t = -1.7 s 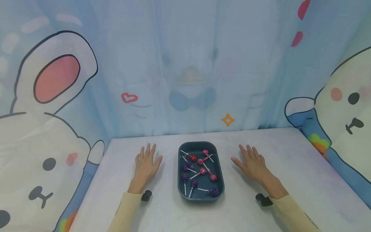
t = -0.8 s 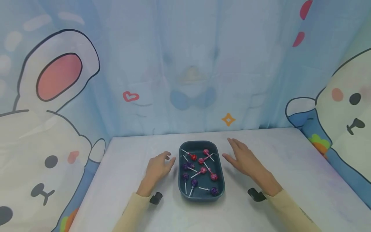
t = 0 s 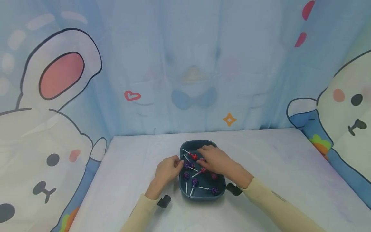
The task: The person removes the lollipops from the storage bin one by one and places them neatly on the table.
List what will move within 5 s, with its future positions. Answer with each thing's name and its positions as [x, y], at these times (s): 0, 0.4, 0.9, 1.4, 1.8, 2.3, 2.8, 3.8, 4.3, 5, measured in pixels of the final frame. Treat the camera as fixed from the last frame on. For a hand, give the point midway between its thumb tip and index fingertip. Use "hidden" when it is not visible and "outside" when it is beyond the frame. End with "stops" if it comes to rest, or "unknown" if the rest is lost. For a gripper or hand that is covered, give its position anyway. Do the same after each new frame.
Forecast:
purple lollipop: [187, 166] [187, 166] [187, 166] [187, 165] [186, 164] [186, 163] [190, 159] [202, 155] [210, 152] [226, 151]
right hand: [207, 155] [202, 160] [197, 163] [197, 164] [197, 164] [196, 163] [199, 158] [212, 155] [219, 152] [234, 153]

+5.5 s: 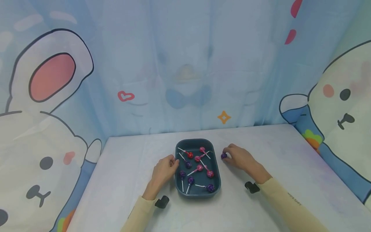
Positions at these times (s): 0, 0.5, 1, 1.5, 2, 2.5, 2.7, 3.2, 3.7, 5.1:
right hand: [233, 155] [233, 157] [231, 151] [225, 146] [214, 143] [205, 144] [203, 145] [199, 152] [201, 155] [202, 151]

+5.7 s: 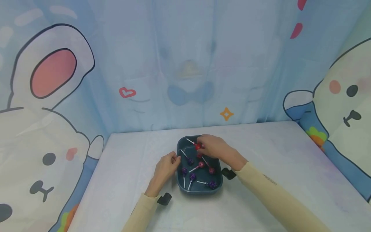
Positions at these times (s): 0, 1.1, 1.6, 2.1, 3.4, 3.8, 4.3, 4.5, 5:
red lollipop: [198, 146] [219, 144] [229, 148] [237, 153] hidden [237, 154] stops
right hand: [208, 148] [228, 145] [239, 149] [246, 154] [238, 146] [232, 143] [228, 142] [225, 141] [214, 141]

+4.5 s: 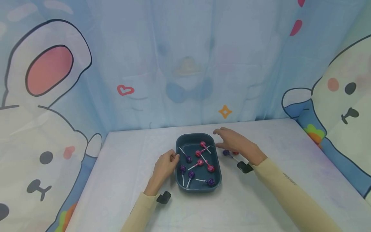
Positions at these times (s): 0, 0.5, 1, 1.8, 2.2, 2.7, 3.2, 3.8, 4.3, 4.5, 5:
purple lollipop: [189, 159] [189, 159] [189, 159] [189, 159] [189, 159] [189, 158] [191, 148] [198, 143] [207, 137] [214, 136] [228, 139]
right hand: [224, 139] [213, 140] [203, 148] [198, 156] [198, 156] [198, 156] [201, 149] [209, 145] [217, 139] [223, 138] [237, 142]

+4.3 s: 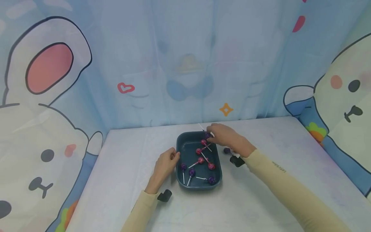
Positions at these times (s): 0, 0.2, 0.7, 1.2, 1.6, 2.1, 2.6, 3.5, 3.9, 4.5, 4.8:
purple lollipop: [208, 135] [214, 135] [228, 137] [234, 141] stops
right hand: [217, 137] [223, 137] [238, 140] [244, 142] [244, 142] [243, 141] [235, 132] [216, 135] [211, 141] [207, 148] [208, 151]

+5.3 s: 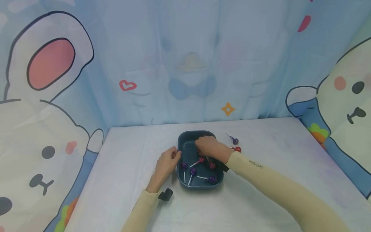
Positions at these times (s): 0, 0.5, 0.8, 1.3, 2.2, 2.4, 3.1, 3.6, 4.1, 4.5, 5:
pink lollipop: hidden hidden hidden [196, 149] [203, 143] [206, 141] [212, 137] [221, 135] [233, 136] [242, 139] [244, 144]
right hand: [210, 150] [210, 150] [209, 149] [206, 148] [212, 145] [214, 144] [221, 139] [230, 137] [242, 139] [249, 141] [252, 145]

